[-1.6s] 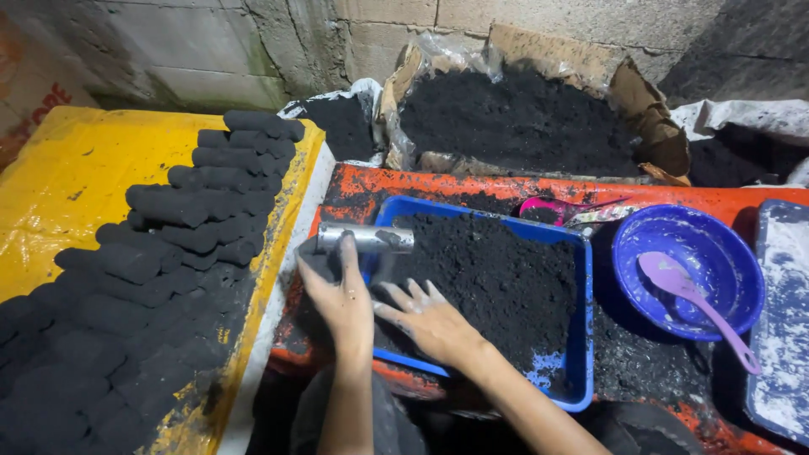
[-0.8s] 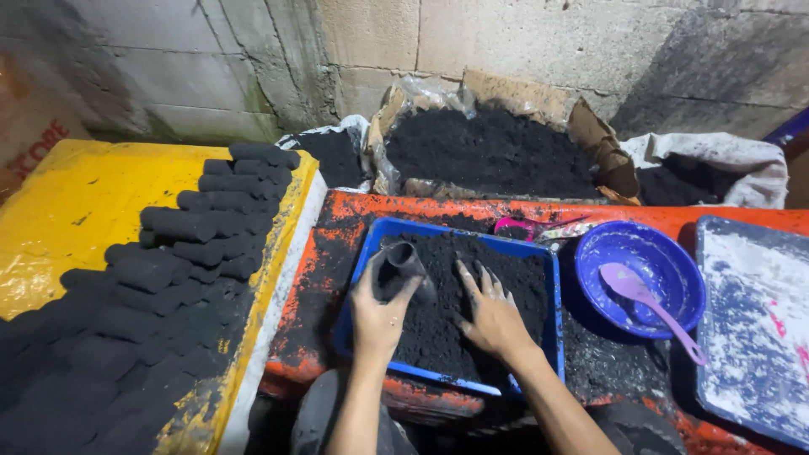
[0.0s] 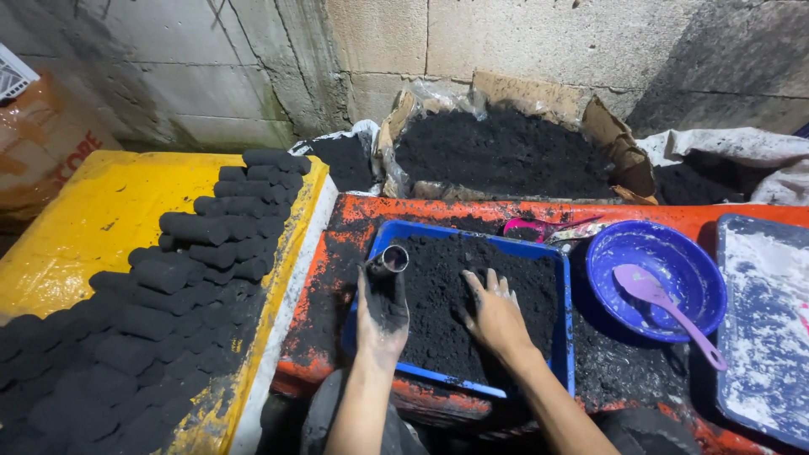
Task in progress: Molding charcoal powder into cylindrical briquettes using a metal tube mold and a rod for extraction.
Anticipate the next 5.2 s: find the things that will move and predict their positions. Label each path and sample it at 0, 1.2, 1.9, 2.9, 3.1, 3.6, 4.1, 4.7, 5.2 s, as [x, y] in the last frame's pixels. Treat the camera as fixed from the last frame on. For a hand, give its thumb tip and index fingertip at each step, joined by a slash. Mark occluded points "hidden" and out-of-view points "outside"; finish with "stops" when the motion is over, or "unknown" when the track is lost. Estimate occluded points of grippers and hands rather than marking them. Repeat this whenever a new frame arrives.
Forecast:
metal tube mold: [388, 264] [432, 320] [462, 305] [447, 301] [449, 300] [465, 301] [453, 299] stops
left hand: [361, 266]/[374, 262] [432, 339]/[416, 309] [479, 312]/[462, 289] [466, 318]/[448, 287] [469, 316]/[449, 287] [473, 318]/[450, 283] [469, 313]/[454, 296] [470, 311]/[452, 297] [470, 314]/[445, 286]
right hand: [469, 319]/[467, 271] [514, 264]/[501, 259] [527, 244]/[505, 252] [473, 344]/[470, 289] [485, 339]/[479, 296] [496, 247]/[490, 241] [478, 283]/[472, 261] [498, 333]/[502, 297] [515, 241]/[498, 241]

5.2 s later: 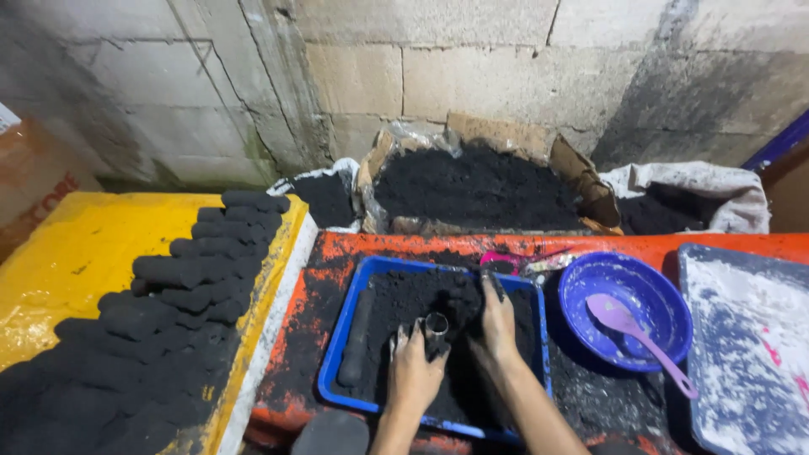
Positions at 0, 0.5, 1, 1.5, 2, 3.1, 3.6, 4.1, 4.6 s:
metal tube mold: [435, 332] [432, 332] [429, 334] [429, 332] [432, 335] [428, 337] [429, 339] [431, 348] [429, 349]
left hand: [447, 348]/[422, 320] [444, 349]/[423, 322] [445, 347]/[426, 326] [446, 344]/[428, 330] [435, 358]/[426, 324] [441, 350]/[422, 324] [435, 355]/[414, 324] [441, 356]/[420, 332] [433, 361]/[423, 329]
right hand: [486, 275]/[470, 274] [457, 332]/[456, 292] [464, 401]/[454, 364] [487, 299]/[467, 303] [464, 277]/[442, 283] [494, 287]/[486, 289] [440, 323]/[434, 295] [456, 347]/[459, 337] [431, 346]/[428, 325]

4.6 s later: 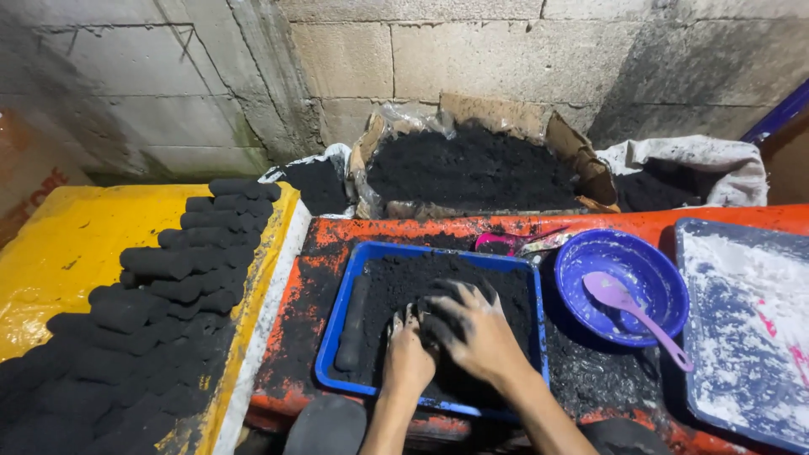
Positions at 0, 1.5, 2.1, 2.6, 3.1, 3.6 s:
dark tamping rod: [353, 324] [351, 323] [406, 267] [433, 299] [435, 308] [415, 307]
left hand: [431, 340]/[421, 309] [439, 337]/[431, 305] [437, 337]/[424, 314] [435, 339]/[422, 317] [439, 341]/[425, 314] [433, 339]/[422, 328]
right hand: [428, 323]/[424, 303] [365, 348]/[340, 342] [411, 262]/[405, 217] [443, 304]/[429, 263] [442, 313]/[463, 301] [430, 298]/[426, 307]

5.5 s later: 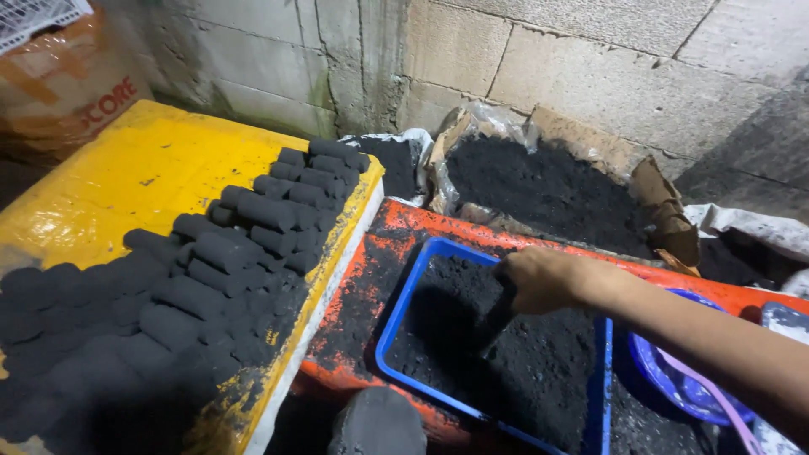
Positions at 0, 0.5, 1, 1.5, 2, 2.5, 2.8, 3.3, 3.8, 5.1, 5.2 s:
metal tube mold: [487, 339] [487, 339] [487, 339] [498, 343] [494, 341] [496, 338] [496, 345] [502, 362] [505, 363] [573, 336] [562, 334]
dark tamping rod: [504, 305] [503, 305] [507, 308] [512, 320] [506, 320] [506, 315] [509, 321] [556, 332] [555, 341] [562, 392] [567, 396]
right hand: [507, 317]/[503, 300] [513, 306]/[511, 296] [512, 308]/[530, 299] [527, 309]/[538, 309] [513, 305]/[519, 297] [513, 300]/[517, 291] [531, 308]/[526, 308] [598, 337]/[597, 318] [596, 350]/[587, 333] [564, 373]/[548, 349] [567, 372]/[558, 347]

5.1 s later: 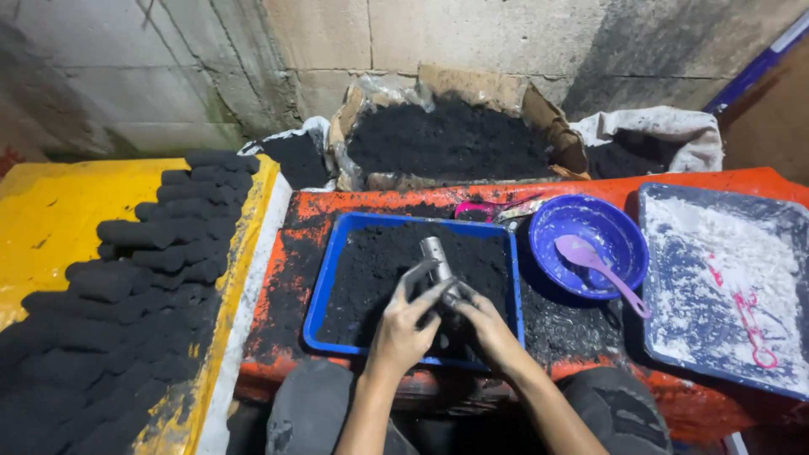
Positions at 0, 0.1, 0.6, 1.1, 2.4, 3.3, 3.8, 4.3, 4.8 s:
metal tube mold: [437, 265] [442, 269] [415, 289] [416, 288] [415, 285] [480, 275] [473, 281] stops
dark tamping rod: [456, 318] [467, 321] [457, 284] [456, 291] [446, 349] [502, 315] [495, 322] stops
cylindrical charcoal briquette: hidden hidden hidden hidden hidden [421, 268] [404, 246] [279, 280] outside
left hand: [427, 312]/[444, 278] [423, 294]/[419, 261] [404, 266]/[416, 270] [400, 267]/[410, 272] [403, 265]/[411, 273] [427, 281]/[411, 263] [425, 274]/[425, 248] [269, 307]/[280, 248] [24, 367]/[33, 299]
right hand: [450, 301]/[441, 286] [456, 300]/[456, 281] [489, 281]/[483, 278] [481, 329]/[486, 287] [450, 374]/[449, 372] [497, 323]/[516, 296] [494, 321]/[510, 296] [494, 321]/[506, 297] [495, 323]/[500, 303]

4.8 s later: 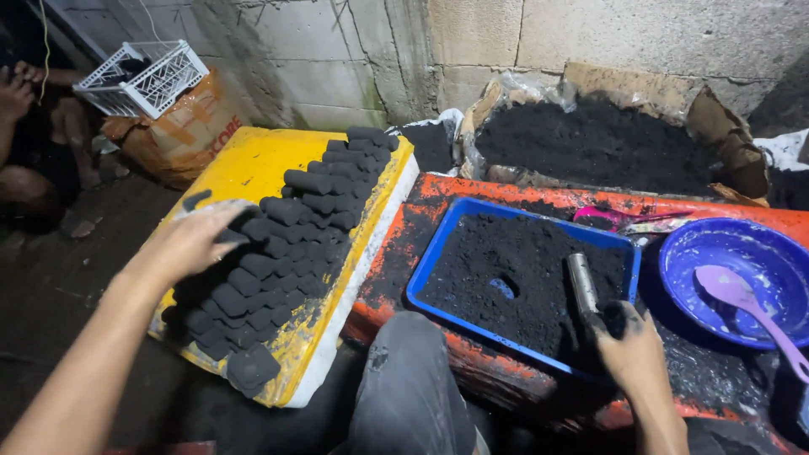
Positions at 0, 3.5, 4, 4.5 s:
metal tube mold: [583, 283] hidden hidden [559, 257]
dark tamping rod: [598, 329] hidden hidden [574, 326]

